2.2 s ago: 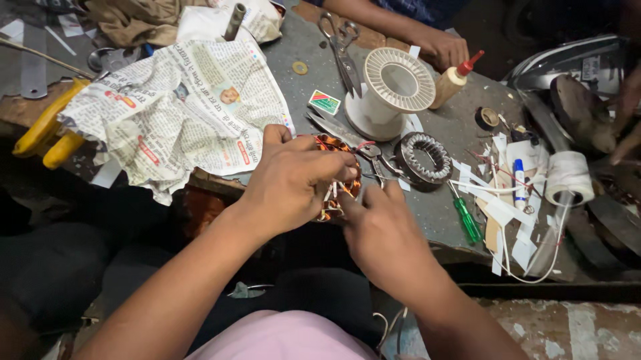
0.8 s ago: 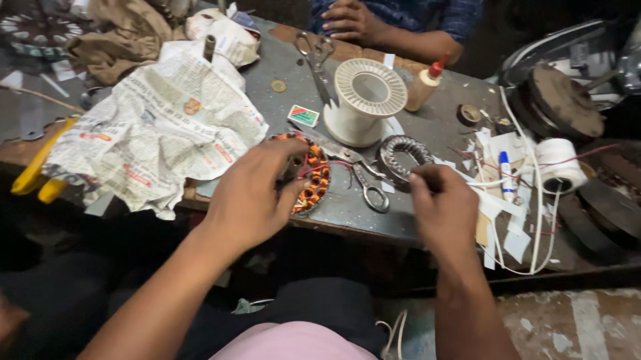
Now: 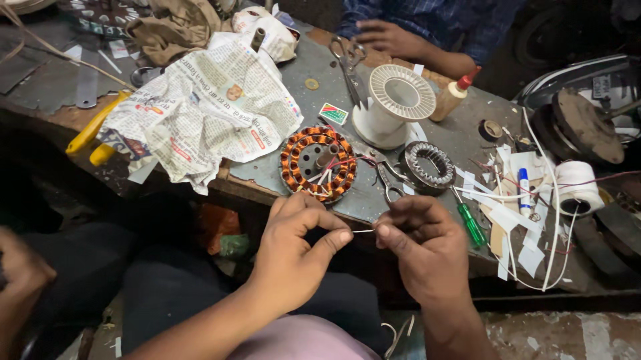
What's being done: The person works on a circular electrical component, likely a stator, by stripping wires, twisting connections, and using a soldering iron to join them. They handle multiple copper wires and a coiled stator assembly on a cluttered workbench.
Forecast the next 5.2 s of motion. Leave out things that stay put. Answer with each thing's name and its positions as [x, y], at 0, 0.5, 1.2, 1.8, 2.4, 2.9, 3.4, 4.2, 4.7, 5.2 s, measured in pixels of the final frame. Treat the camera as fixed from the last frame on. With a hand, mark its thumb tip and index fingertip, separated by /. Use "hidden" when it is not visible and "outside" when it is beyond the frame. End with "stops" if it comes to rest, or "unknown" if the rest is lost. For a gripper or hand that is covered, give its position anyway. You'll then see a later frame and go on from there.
thin dark wire with stripped end: [365, 231] [364, 225] [335, 227] [330, 228] [327, 229] [334, 233] hidden hidden [330, 232] [333, 233]
left hand: [348, 238]/[343, 233] [344, 238]/[343, 234] [317, 197]/[328, 196] [318, 198]/[325, 199] [307, 192]/[310, 196] [330, 222]/[331, 218] [325, 225]/[325, 225] [327, 225]/[322, 225] [323, 221]/[319, 224] [316, 238]/[330, 219]
right hand: [384, 229]/[396, 206] [400, 208]/[414, 198] [347, 248]/[328, 253] [331, 253]/[337, 241] [324, 253]/[353, 252] [320, 257]/[338, 245] [319, 259]/[334, 247] [322, 253]/[328, 243] [319, 247]/[347, 246] [324, 243]/[351, 242]

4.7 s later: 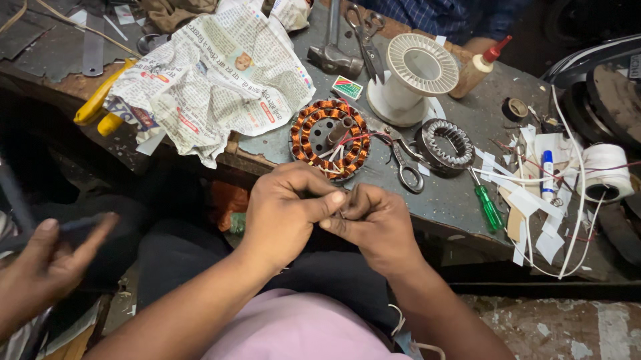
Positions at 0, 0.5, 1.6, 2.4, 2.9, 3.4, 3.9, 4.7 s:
left hand: [335, 196]/[331, 199] [328, 212]/[343, 193] [335, 196]/[322, 197] [338, 227]/[354, 206] [335, 213]/[326, 201] [330, 207]/[319, 193] [335, 219]/[333, 203] [320, 195]/[315, 192]
right hand: [330, 223]/[358, 222] [335, 219]/[362, 219] [354, 206]/[371, 208] [353, 213]/[358, 207] [350, 217]/[354, 210] [351, 212]/[368, 214] [348, 225]/[350, 218] [359, 207]/[375, 211]

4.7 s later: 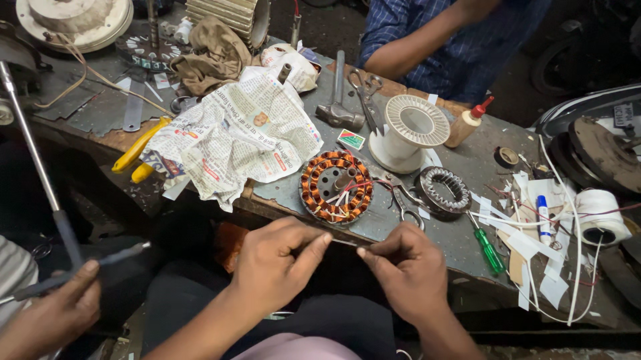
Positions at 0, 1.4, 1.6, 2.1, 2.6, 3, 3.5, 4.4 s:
copper-wound stator with shaft: [335, 187] [335, 187] [335, 187] [335, 187] [338, 187] [341, 187] [337, 188] [320, 187]
thin dark wire with stripped end: [347, 243] [381, 209] [374, 212] [377, 210] [402, 173] [401, 170] [401, 181] [371, 225]
left hand: [327, 241]/[323, 237] [323, 223]/[312, 222] [326, 223]/[312, 201] [327, 221]/[314, 218] [327, 228]/[294, 183] [331, 226]/[304, 182] [332, 230]/[306, 185] [319, 211]/[305, 222]
right hand: [364, 252]/[380, 256] [402, 217]/[407, 208] [397, 217]/[399, 210] [400, 212]/[402, 203] [432, 169]/[418, 173] [424, 165]/[417, 173] [429, 175]/[419, 181] [397, 230]/[398, 218]

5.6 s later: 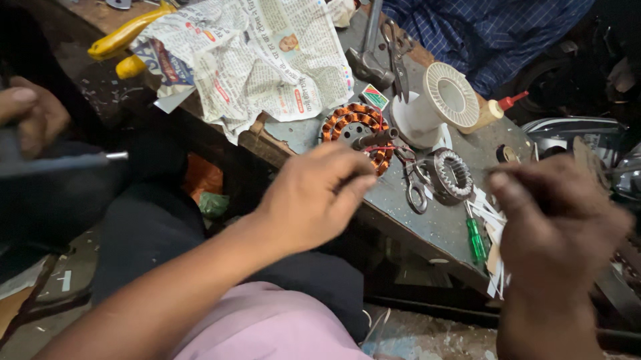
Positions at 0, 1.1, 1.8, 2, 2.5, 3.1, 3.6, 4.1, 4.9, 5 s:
thin dark wire with stripped end: [485, 171] [455, 140] [441, 148] [445, 150] [444, 158] [430, 131] [431, 121] [432, 115] [427, 105] [430, 103]
left hand: [370, 181]/[365, 172] [343, 185]/[329, 128] [339, 190]/[322, 124] [339, 191]/[324, 125] [341, 191]/[328, 127] [343, 189]/[330, 126] [347, 185]/[332, 121] [350, 183]/[333, 119] stops
right hand: [482, 179]/[491, 172] [473, 145]/[482, 138] [457, 162]/[463, 155] [456, 164]/[462, 159] [455, 171]/[461, 164] [444, 134]/[452, 129] [451, 122]/[456, 118] [451, 118]/[456, 107] [444, 111]/[446, 98] [446, 102]/[449, 90]

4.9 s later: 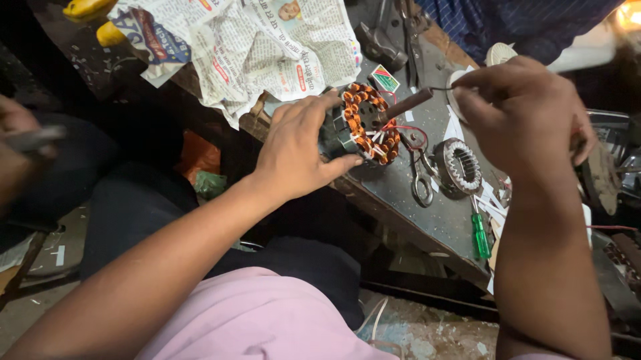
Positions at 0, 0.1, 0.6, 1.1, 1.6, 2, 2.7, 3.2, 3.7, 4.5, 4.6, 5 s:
copper-wound stator with shaft: [365, 124] [364, 124] [366, 124] [364, 123] [365, 123] [364, 124] [366, 124] [378, 121] stops
thin dark wire with stripped end: [443, 89] [446, 86] [452, 90] [456, 94] [449, 97] [439, 98] [466, 94] [435, 135] [398, 185] [400, 187] [407, 197] [402, 197]
left hand: [353, 163]/[335, 95] [353, 166]/[335, 96] [351, 165]/[333, 97] [351, 166]/[334, 98] [350, 166]/[332, 99] [350, 166]/[333, 100] [352, 168]/[336, 100] [395, 152]/[398, 108] [389, 189]/[399, 176] [387, 187]/[395, 165] [387, 206]/[415, 184] [394, 202]/[402, 187]
right hand: [460, 96]/[464, 82] [465, 86]/[469, 72] [477, 82]/[480, 79] [478, 88]/[474, 89] [476, 89]/[461, 103] [448, 94]/[456, 87] [497, 94]/[505, 82] [497, 144]/[513, 142] [399, 202]/[409, 180] [414, 197]/[437, 207] [406, 202]/[430, 209] [399, 214]/[406, 198]

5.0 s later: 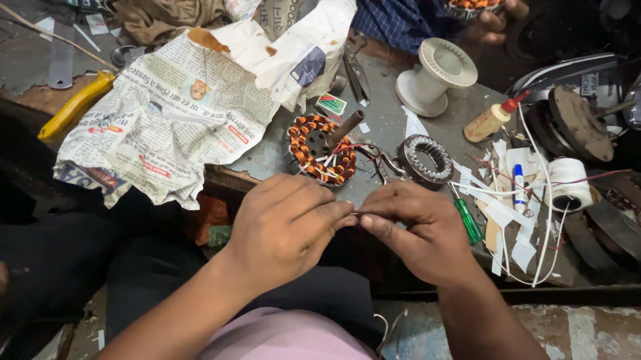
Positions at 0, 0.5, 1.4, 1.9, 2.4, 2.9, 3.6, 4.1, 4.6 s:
thin dark wire with stripped end: [356, 212] [358, 203] [359, 197] [435, 128] [419, 96] [383, 106] [368, 112] [372, 107] [371, 106]
left hand: [345, 220]/[344, 205] [337, 198]/[327, 206] [332, 199]/[326, 187] [305, 177]/[297, 167] [304, 183]/[289, 159] [309, 185]/[293, 161] [311, 182]/[296, 160] stops
right hand: [364, 227]/[364, 210] [374, 203]/[397, 210] [376, 198]/[394, 204] [449, 132]/[447, 122] [458, 90]/[437, 89] [423, 86]/[404, 95] [394, 109]/[373, 108] [389, 97]/[378, 100] [386, 99]/[376, 95]

